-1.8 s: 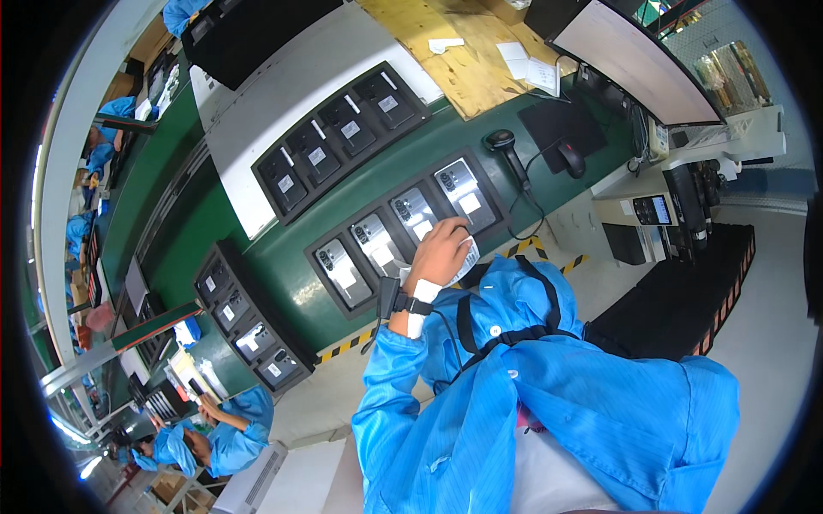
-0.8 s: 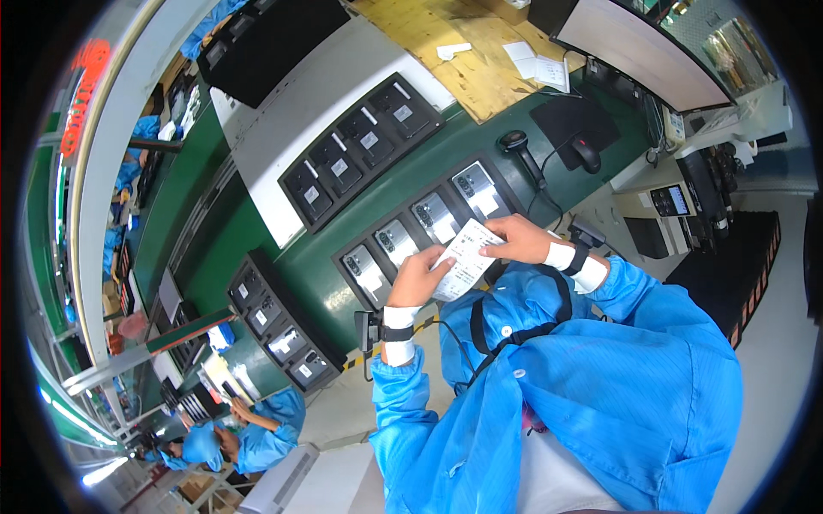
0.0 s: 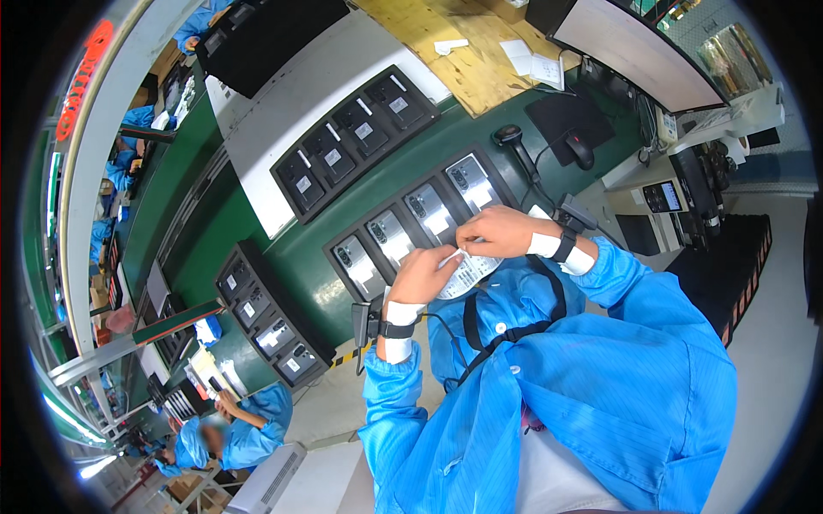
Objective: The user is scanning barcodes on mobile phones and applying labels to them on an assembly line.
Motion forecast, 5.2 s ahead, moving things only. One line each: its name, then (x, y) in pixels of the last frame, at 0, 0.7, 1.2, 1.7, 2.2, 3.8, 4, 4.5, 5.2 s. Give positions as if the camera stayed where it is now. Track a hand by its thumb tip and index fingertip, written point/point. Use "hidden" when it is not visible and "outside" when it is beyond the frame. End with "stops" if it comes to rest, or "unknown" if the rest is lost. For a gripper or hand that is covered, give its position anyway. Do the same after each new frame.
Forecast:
short white barcode label strip: (468, 274) (463, 261) (454, 255) (447, 256) (454, 255) (432, 272) (426, 273) (405, 275) (407, 284)
white barcode label: hidden (502, 226) (487, 200) (429, 199) hidden hidden hidden hidden hidden
white barcode label: hidden hidden hidden hidden hidden (482, 228) (466, 232) (397, 221) hidden
grey smartphone with white sticker: (431, 213) (431, 213) (424, 204) (406, 216) (434, 212) stops
grey smartphone with white sticker: (391, 239) (391, 239) (391, 239) (391, 239) (391, 239) (391, 239) (391, 239) (373, 237) (385, 237)
left hand: (461, 259)/(456, 254) (460, 252)/(455, 250) (460, 236)/(459, 233) (443, 247)/(441, 243) (447, 245)/(444, 243) (431, 266)/(428, 261) (419, 255)/(417, 249) (404, 266)/(404, 260) (401, 277)/(400, 274)
right hand: (469, 247)/(471, 246) (500, 223)/(498, 216) (498, 193)/(497, 187) (446, 212)/(441, 197) (461, 246)/(460, 241) (484, 220)/(481, 209) (473, 225)/(472, 219) (409, 224)/(408, 215) (413, 260)/(409, 251)

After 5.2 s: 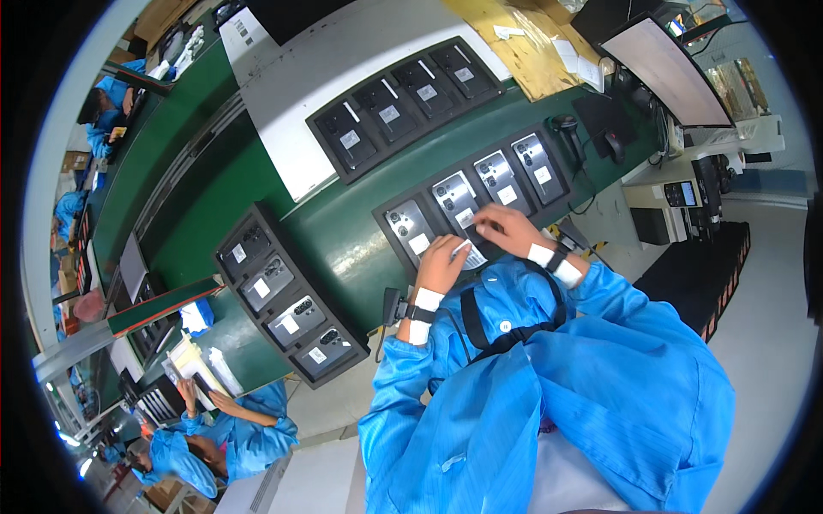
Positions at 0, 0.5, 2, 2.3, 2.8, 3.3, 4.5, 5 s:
black handheld barcode scanner: (568, 135) (568, 135) (568, 135) (568, 135) (568, 135) (568, 135) (563, 135) (558, 184)
short white barcode label strip: (472, 256) (486, 258) (474, 238) (419, 214) (413, 206) hidden hidden hidden
grey smartphone with white sticker: (411, 233) (411, 233) (411, 225) (405, 235) (404, 233) (431, 225) stops
left hand: (467, 248)/(463, 245) (480, 280)/(474, 267) (437, 247)/(419, 224) (429, 253)/(413, 234) (428, 252)/(410, 235) (410, 270)/(391, 264) (395, 247)/(381, 243) (392, 244)/(378, 242)
right hand: (483, 230)/(476, 220) (492, 267)/(487, 258) (490, 241)/(486, 227) (426, 221)/(425, 201) (427, 244)/(413, 217) (559, 180)/(562, 169) (562, 152)/(573, 129) (564, 201)/(563, 173)

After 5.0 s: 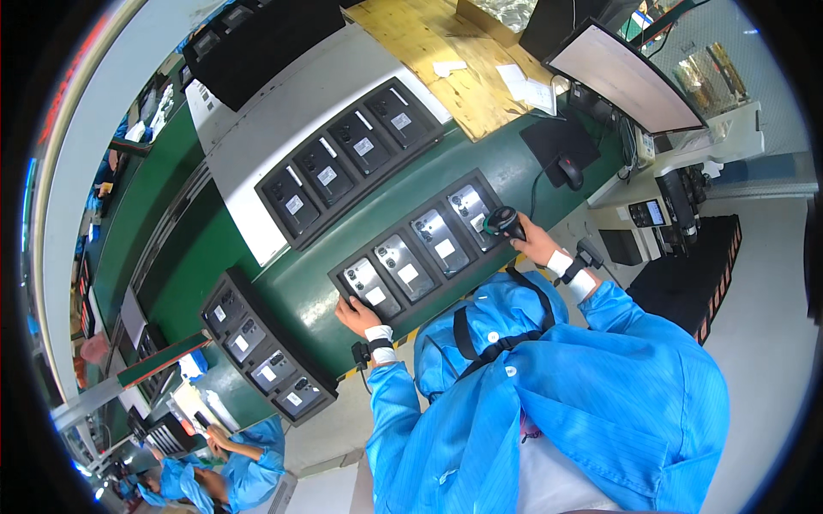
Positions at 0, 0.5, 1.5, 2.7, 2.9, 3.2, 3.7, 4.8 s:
black handheld barcode scanner: (507, 225) (462, 248) (413, 273) (524, 170) stops
left hand: (351, 298)/(340, 295) (353, 296)/(342, 291) (380, 284)/(366, 277) (352, 291)/(336, 285) (353, 290)/(336, 285) (357, 296)/(339, 288) (360, 300)/(342, 291) (351, 300)/(333, 291)
right hand: (513, 242)/(513, 212) (478, 262)/(473, 224) (432, 284)/(419, 255) (498, 211)/(502, 196) (497, 209)/(500, 197) (499, 208)/(502, 197) (501, 207)/(502, 194) (491, 210)/(492, 197)

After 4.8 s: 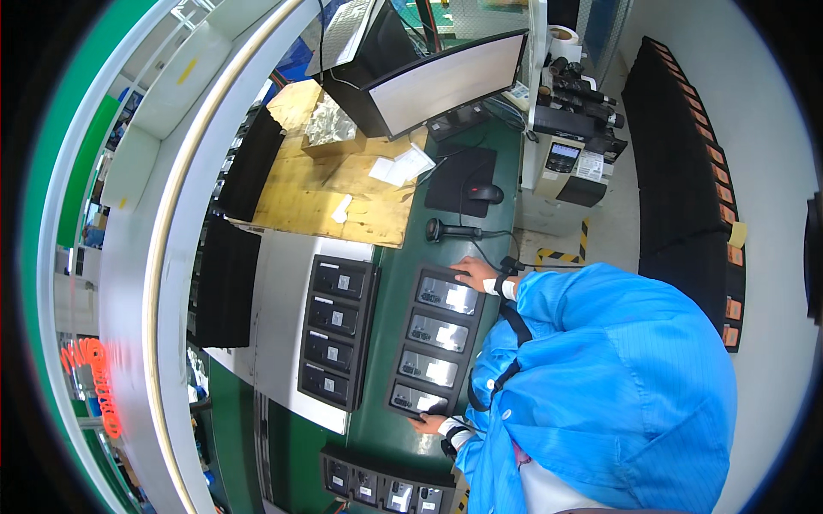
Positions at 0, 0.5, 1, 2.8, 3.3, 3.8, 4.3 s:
left hand: (420, 414)/(404, 416) (419, 414)/(404, 416) (419, 415)/(405, 416) (419, 414)/(405, 415) (420, 414)/(405, 417) (414, 399)/(400, 402) (410, 389)/(396, 391)
right hand: (457, 278)/(451, 267) (456, 278)/(450, 267) (457, 277)/(450, 267) (456, 278)/(449, 267) (456, 279)/(449, 267) (469, 285)/(465, 276) (591, 210)/(598, 207)

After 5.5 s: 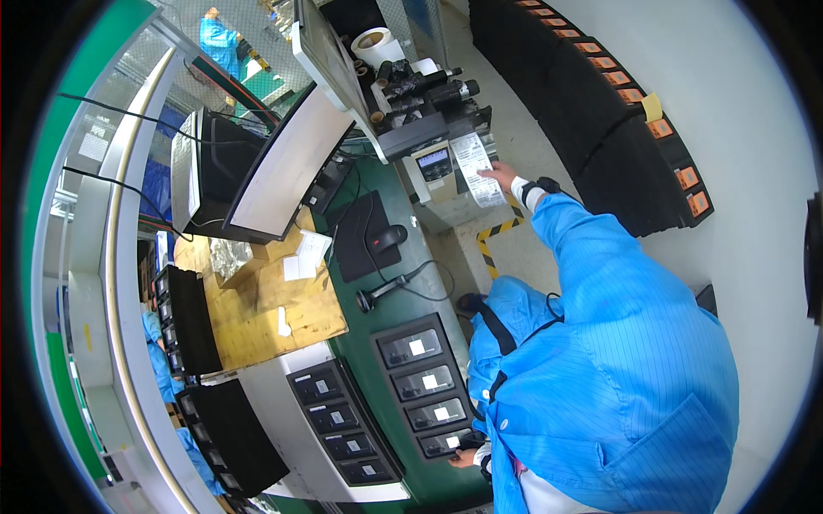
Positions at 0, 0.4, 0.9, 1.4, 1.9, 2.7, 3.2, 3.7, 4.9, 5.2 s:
long white barcode label strip: (477, 170) (479, 159) (425, 289) (406, 432) (413, 443) (405, 427) (403, 390) (407, 407) (427, 443) (431, 453)
white barcode label: hidden hidden hidden hidden hidden (430, 367) (412, 306) (392, 342) hidden hidden
left hand: (437, 439)/(429, 447) (445, 448)/(438, 455) (435, 426)/(428, 421) (430, 448)/(417, 449) (432, 399)/(430, 394) (421, 389)/(420, 388) (434, 333)/(433, 333) (439, 350)/(437, 347) (442, 404)/(440, 403) (441, 406)/(434, 403)
right hand: (475, 171)/(477, 169) (470, 160)/(478, 154) (447, 289)/(442, 280) (429, 364)/(422, 358) (424, 392)/(421, 387) (412, 374)/(414, 368) (403, 298)/(400, 297) (404, 339)/(400, 338) (426, 403)/(424, 395) (427, 411)/(428, 404)

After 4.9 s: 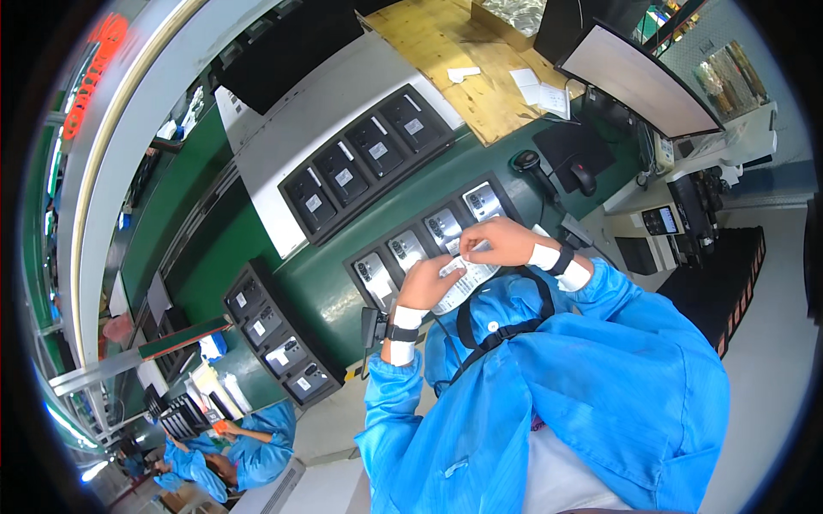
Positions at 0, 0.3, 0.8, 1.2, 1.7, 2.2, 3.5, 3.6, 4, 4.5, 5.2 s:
long white barcode label strip: (465, 281) (461, 287) (455, 262) (470, 265) (464, 268) (467, 268) (450, 286) (441, 286) (434, 288) (426, 289) (422, 306)
white barcode label: hidden hidden (481, 253) (507, 227) (449, 218) hidden hidden hidden hidden hidden hidden
white barcode label: hidden hidden hidden hidden hidden hidden hidden (466, 273) (477, 240) (423, 241) hidden
left hand: (462, 272)/(454, 268) (464, 273)/(457, 262) (455, 261)/(449, 261) (474, 255)/(470, 251) (463, 264)/(462, 260) (464, 265)/(463, 259) (442, 279)/(438, 275) (438, 277)/(435, 276) (440, 275)/(438, 274) (424, 283)/(424, 278) (422, 299)/(419, 296)
right hand: (470, 257)/(473, 252) (463, 261)/(464, 259) (470, 240)/(468, 239) (515, 217)/(511, 212) (458, 227)/(456, 219) (464, 231)/(455, 214) (447, 265)/(451, 263) (450, 261)/(453, 259) (480, 230)/(479, 225) (434, 246)/(435, 236) (427, 287)/(430, 283)

